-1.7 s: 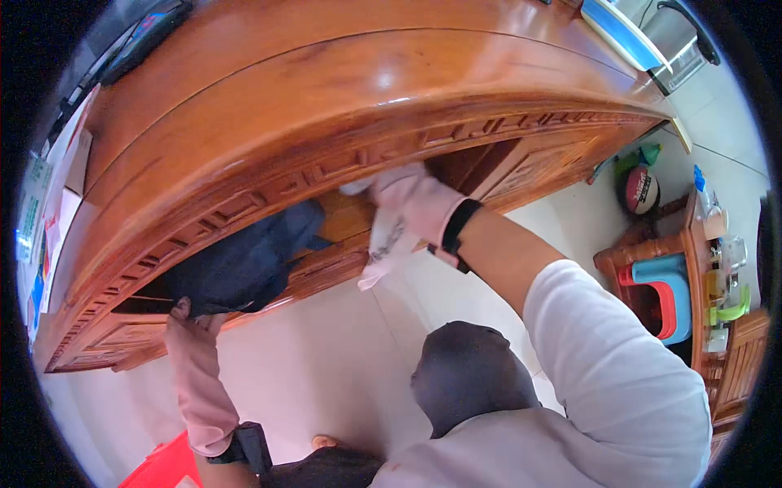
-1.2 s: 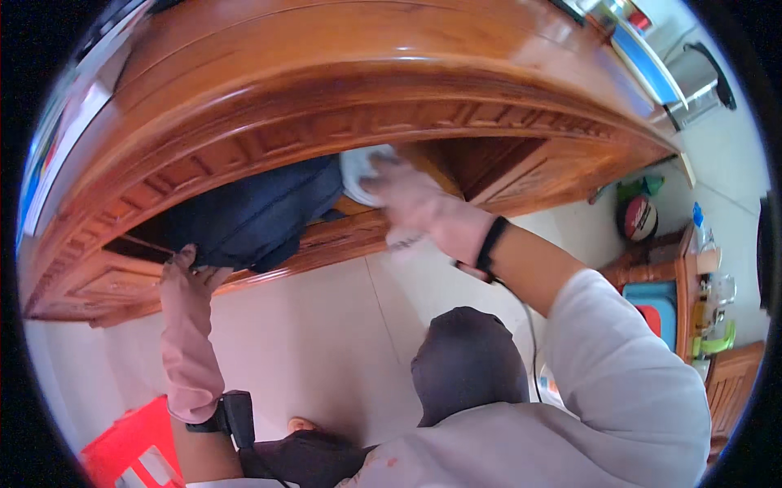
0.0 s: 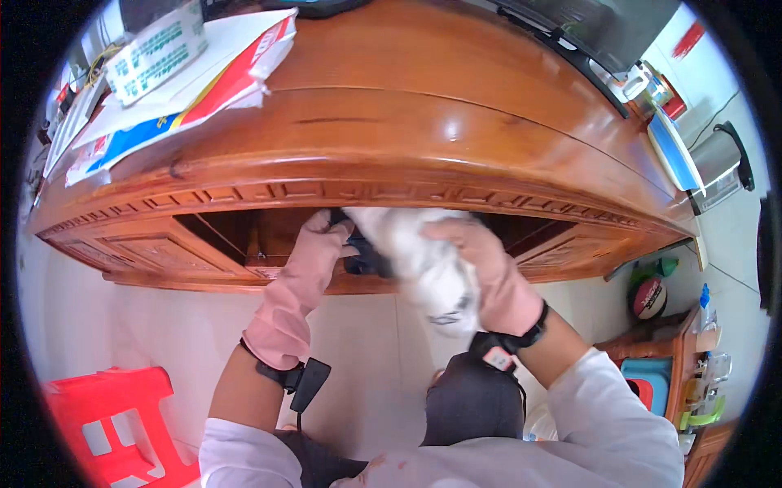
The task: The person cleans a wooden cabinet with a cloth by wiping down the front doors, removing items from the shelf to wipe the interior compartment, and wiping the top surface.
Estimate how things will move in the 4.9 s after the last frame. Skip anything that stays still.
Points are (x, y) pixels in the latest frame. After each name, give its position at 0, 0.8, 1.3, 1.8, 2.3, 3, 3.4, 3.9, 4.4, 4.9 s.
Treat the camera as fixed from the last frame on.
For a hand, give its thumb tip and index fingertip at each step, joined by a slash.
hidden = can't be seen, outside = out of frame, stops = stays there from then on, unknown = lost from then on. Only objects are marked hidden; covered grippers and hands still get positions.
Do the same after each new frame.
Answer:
white towel with black lettering: (425, 266) (330, 257) (475, 303) (365, 256) (350, 203) (342, 222) (339, 220) (330, 257) (352, 260) (352, 263)
dark blue bag: (364, 254) (393, 243) (397, 232) (379, 220) stops
small metal nail clipper: (262, 255) (262, 255) (262, 255) (262, 255) (262, 255) (262, 255) (288, 285) (305, 341) (305, 341) hidden
left hand: (353, 228)/(350, 213) (340, 256)/(342, 244) (402, 230)/(377, 211) (330, 260)/(327, 243) (152, 300)/(165, 277) (140, 323)/(156, 308) (133, 332)/(149, 310) (140, 351)/(150, 337) (330, 362)/(341, 350) (302, 351)/(309, 345)
right hand: (425, 234)/(403, 235) (357, 301)/(341, 272) (485, 314)/(476, 285) (378, 256)/(367, 215) (332, 178)/(326, 160) (303, 192)/(292, 177) (315, 212)/(306, 189) (350, 266)/(317, 246) (369, 301)/(357, 247) (367, 308)/(361, 257)

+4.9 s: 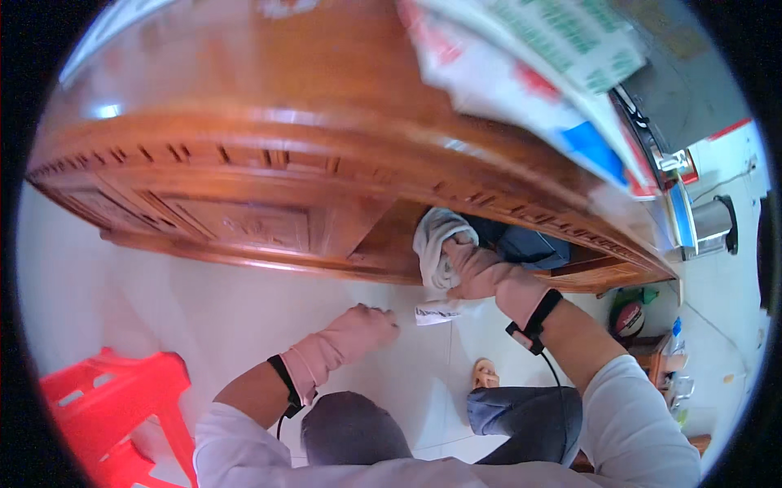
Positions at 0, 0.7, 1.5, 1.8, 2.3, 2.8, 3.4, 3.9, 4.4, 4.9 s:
white towel with black lettering: (440, 254) (550, 308) (640, 223) (632, 210) (630, 210) (637, 213) (632, 214) (634, 214) (626, 207) (641, 216)
stack of papers with a tape roll: (532, 73) (532, 73) (523, 49) (514, 42) (483, 5) (439, 4) (438, 18) outside (574, 370) (437, 330)
left hand: (377, 338)/(381, 332) (544, 250)/(508, 213) outside/(426, 14) outside/(418, 15) outside/(397, 9) (363, 2)/outside outside outside outside/(439, 384) (385, 352)/(391, 323)
right hand: (452, 299)/(448, 249) (544, 341)/(568, 297) (657, 205)/(656, 177) (645, 206)/(642, 176) (645, 202)/(638, 172) (653, 205)/(644, 178) (647, 201)/(643, 178) (648, 204)/(648, 178) (647, 200)/(640, 169) (664, 218)/(648, 197)

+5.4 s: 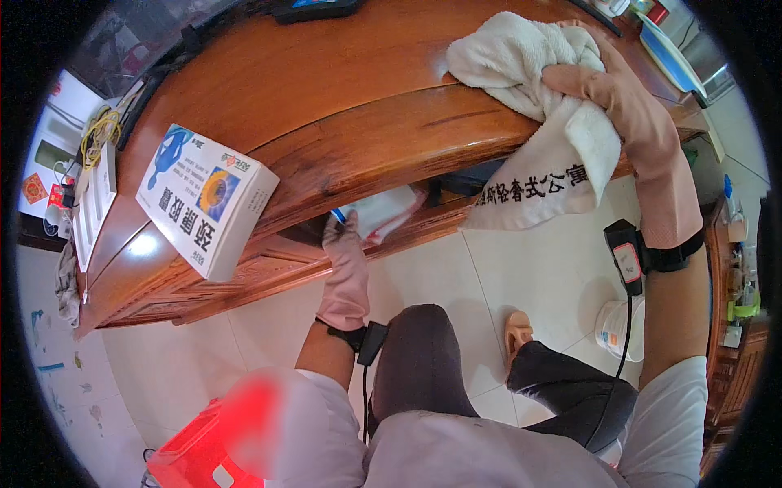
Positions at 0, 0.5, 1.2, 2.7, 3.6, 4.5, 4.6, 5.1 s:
white towel with black lettering: (544, 104) (537, 103) (542, 105) (529, 101) (274, 165) (173, 233) (171, 240) (200, 211)
white and blue medicine box: (205, 201) (205, 201) (421, 256) (377, 194) stops
left hand: (355, 215)/(346, 210) (335, 297)/(293, 263) (398, 310)/(417, 300) (393, 270)/(379, 237) (286, 152)/(276, 113) (156, 192)/(150, 177) (158, 187)/(152, 176) (190, 202)/(183, 186)
right hand: (573, 106)/(547, 71) (566, 80)/(546, 32) (573, 112)/(550, 79) (562, 60)/(561, 31) (396, 113)/(388, 58) (388, 149)/(382, 84) (383, 143)/(379, 82) (384, 134)/(386, 78)

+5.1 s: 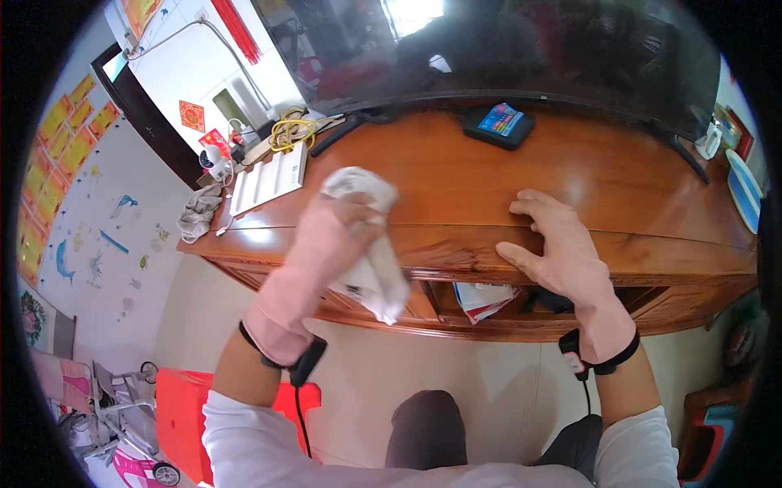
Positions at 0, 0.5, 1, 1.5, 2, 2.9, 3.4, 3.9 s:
white towel with black lettering: (367, 238) (355, 238) (323, 240) (333, 238) (398, 247) (491, 342) (578, 261) (438, 199)
left hand: (363, 228)/(361, 214) (350, 230)/(348, 213) (336, 215)/(328, 200) (335, 221)/(334, 203) (389, 240)/(394, 223) (443, 288)/(460, 258) (424, 260)/(405, 215) (348, 245)/(324, 222)
right hand: (512, 247)/(524, 208) (514, 245)/(528, 209) (509, 245)/(527, 206) (510, 250)/(525, 211) (524, 233)/(533, 210) (556, 204)/(537, 181) (617, 236)/(620, 201) (419, 191)/(413, 170)

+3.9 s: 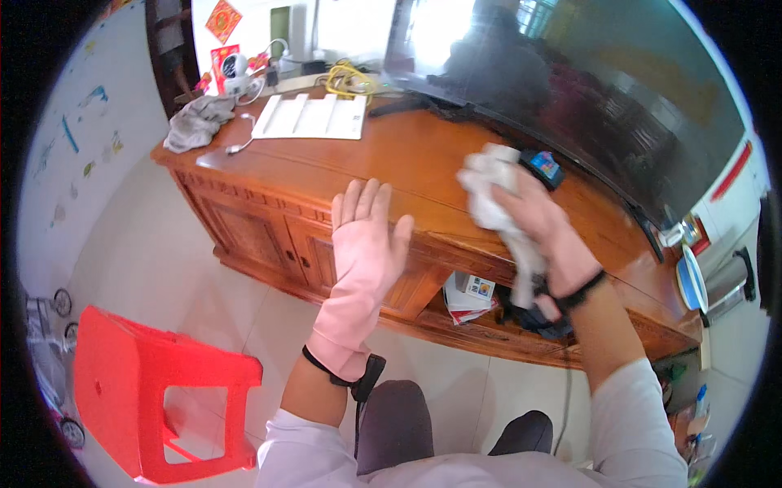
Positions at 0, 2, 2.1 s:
white towel with black lettering: (499, 207) (633, 297) (638, 302)
left hand: (404, 219)/(385, 187) (504, 293)/(511, 248) (506, 294)/(513, 249)
right hand: (489, 195)/(481, 175) (644, 297)/(648, 279) (649, 298)/(653, 282)

